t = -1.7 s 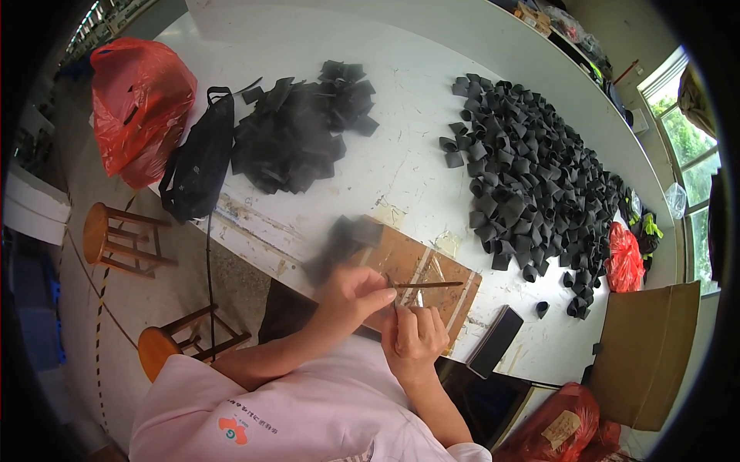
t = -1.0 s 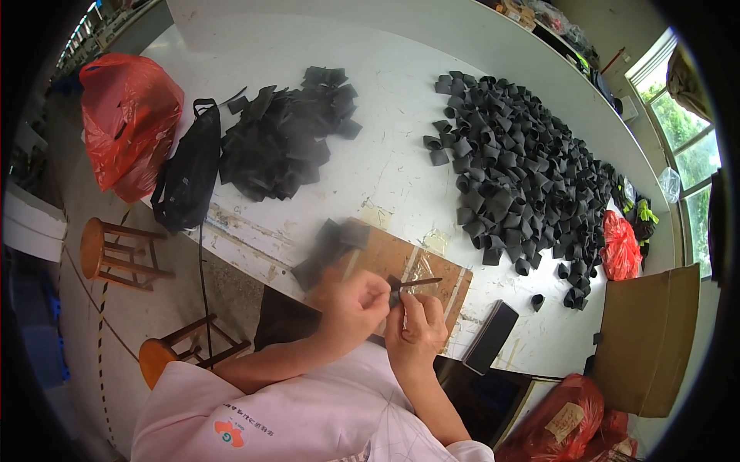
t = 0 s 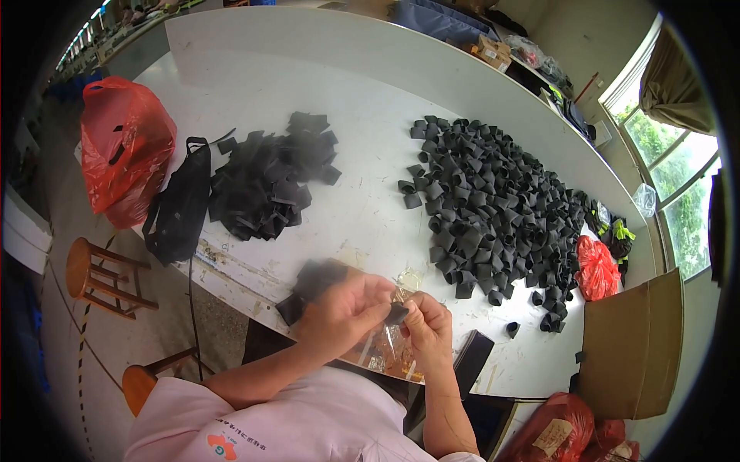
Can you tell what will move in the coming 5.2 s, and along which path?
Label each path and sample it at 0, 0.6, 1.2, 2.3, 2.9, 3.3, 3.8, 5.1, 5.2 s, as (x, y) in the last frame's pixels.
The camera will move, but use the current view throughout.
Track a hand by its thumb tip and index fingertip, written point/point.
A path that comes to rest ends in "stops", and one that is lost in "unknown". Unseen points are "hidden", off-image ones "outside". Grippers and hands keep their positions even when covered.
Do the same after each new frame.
black fabric loop: hidden hidden hidden hidden hidden (328, 269) (326, 274) (371, 322) (374, 318)
left hand: (387, 307)/(392, 293) (370, 296)/(375, 297) (390, 310)/(396, 306) (390, 317)/(393, 307) (397, 317)/(394, 311) (384, 318)/(384, 312) (323, 277)/(321, 266) (389, 332)/(384, 325) (387, 326)/(383, 319)
right hand: (409, 305)/(399, 309) (399, 322)/(408, 308) (390, 333)/(404, 307) (398, 319)/(399, 308) (399, 325)/(400, 316) (401, 325)/(403, 317) (486, 267)/(472, 277) (397, 328)/(397, 326) (399, 328)/(399, 327)

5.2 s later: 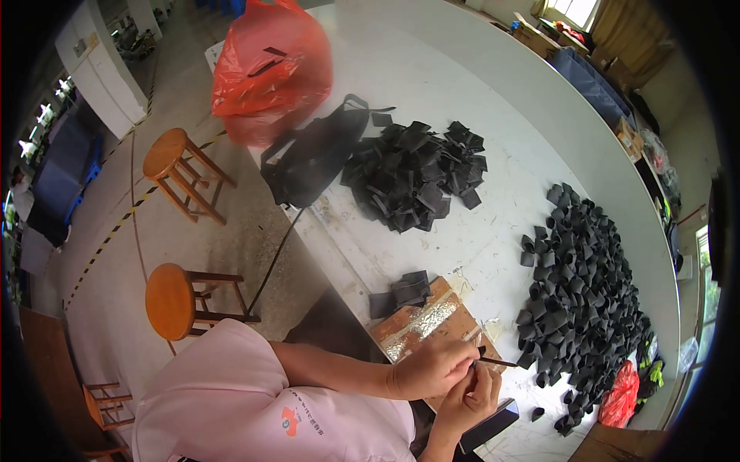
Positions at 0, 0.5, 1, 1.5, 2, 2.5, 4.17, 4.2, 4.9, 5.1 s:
black fabric loop: (478, 357) (495, 370) (504, 363) (518, 360) (527, 366) (504, 360) hidden hidden hidden hidden
black fabric loop: hidden hidden hidden hidden hidden hidden (434, 324) (432, 326) (451, 341) hidden
left hand: (473, 365)/(474, 358) (479, 358)/(484, 348) (488, 354)/(497, 336) (487, 335)/(491, 337) (491, 351)/(496, 350) (473, 342)/(474, 342) (416, 337)/(424, 331) (417, 337)/(424, 328) (438, 341)/(441, 335) (454, 347)/(451, 342)
right hand: (477, 371)/(477, 369) (498, 372)/(487, 373) (502, 357)/(485, 358) (482, 368)/(505, 360) (490, 374)/(510, 359) (483, 365)/(491, 357) (437, 335)/(427, 341) (439, 336)/(430, 341) (455, 347)/(457, 347) (457, 343)/(461, 337)

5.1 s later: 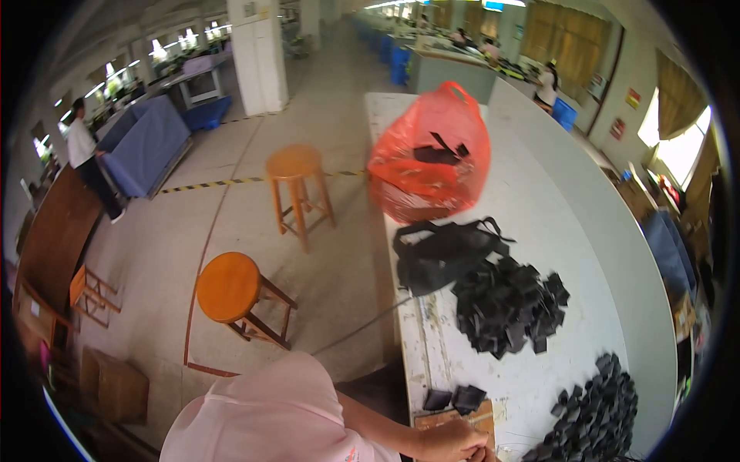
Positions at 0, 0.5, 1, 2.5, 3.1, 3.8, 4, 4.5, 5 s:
black fabric loop: hidden hidden hidden outside outside outside outside (512, 461) hidden
left hand: (478, 453)/(477, 449) (481, 445)/(477, 447) (484, 447)/(491, 443) (503, 457)/(514, 452) outside (505, 452)/(506, 455) (509, 453)/(509, 456) outside (515, 446)/(506, 459)
right hand: (484, 450)/(489, 447) (498, 431)/(502, 430) (493, 448)/(487, 444) outside outside outside outside outside (523, 450)/outside

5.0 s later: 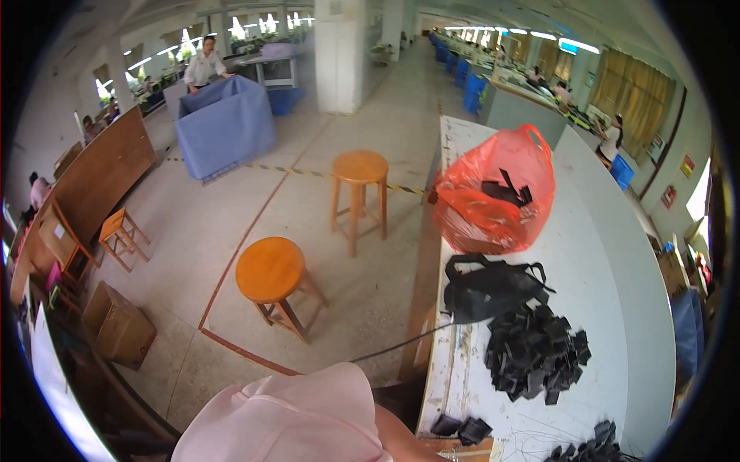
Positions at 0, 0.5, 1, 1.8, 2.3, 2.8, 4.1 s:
black fabric loop: hidden hidden (481, 430) (491, 421) (477, 444) (479, 454) hidden
black fabric loop: hidden hidden hidden (486, 427) (450, 454) stops
left hand: outside outside (474, 425)/(475, 426) (483, 417)/(485, 414) (484, 437)/(491, 431) (490, 448)/(498, 442) outside

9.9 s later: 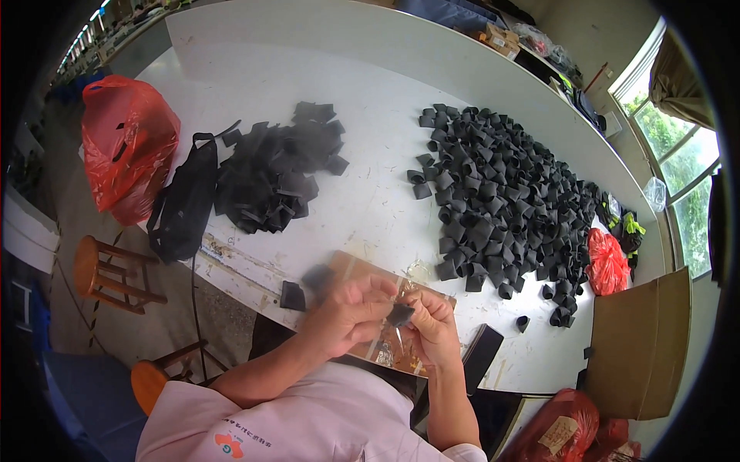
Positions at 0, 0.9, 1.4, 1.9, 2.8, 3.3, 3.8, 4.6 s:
left hand: (386, 306)/(392, 296) (371, 296)/(375, 292) (388, 304)/(392, 298) (381, 301)/(385, 298) (399, 308)/(407, 301) (393, 306)/(393, 302) (400, 308)/(403, 303) (379, 302)/(377, 291)
right hand: (414, 302)/(403, 309) (400, 322)/(414, 308) (411, 325)/(422, 297) (403, 320)/(407, 306) (403, 316)/(403, 307) (401, 314)/(405, 304) (401, 313)/(402, 304) (458, 293)/(439, 298)

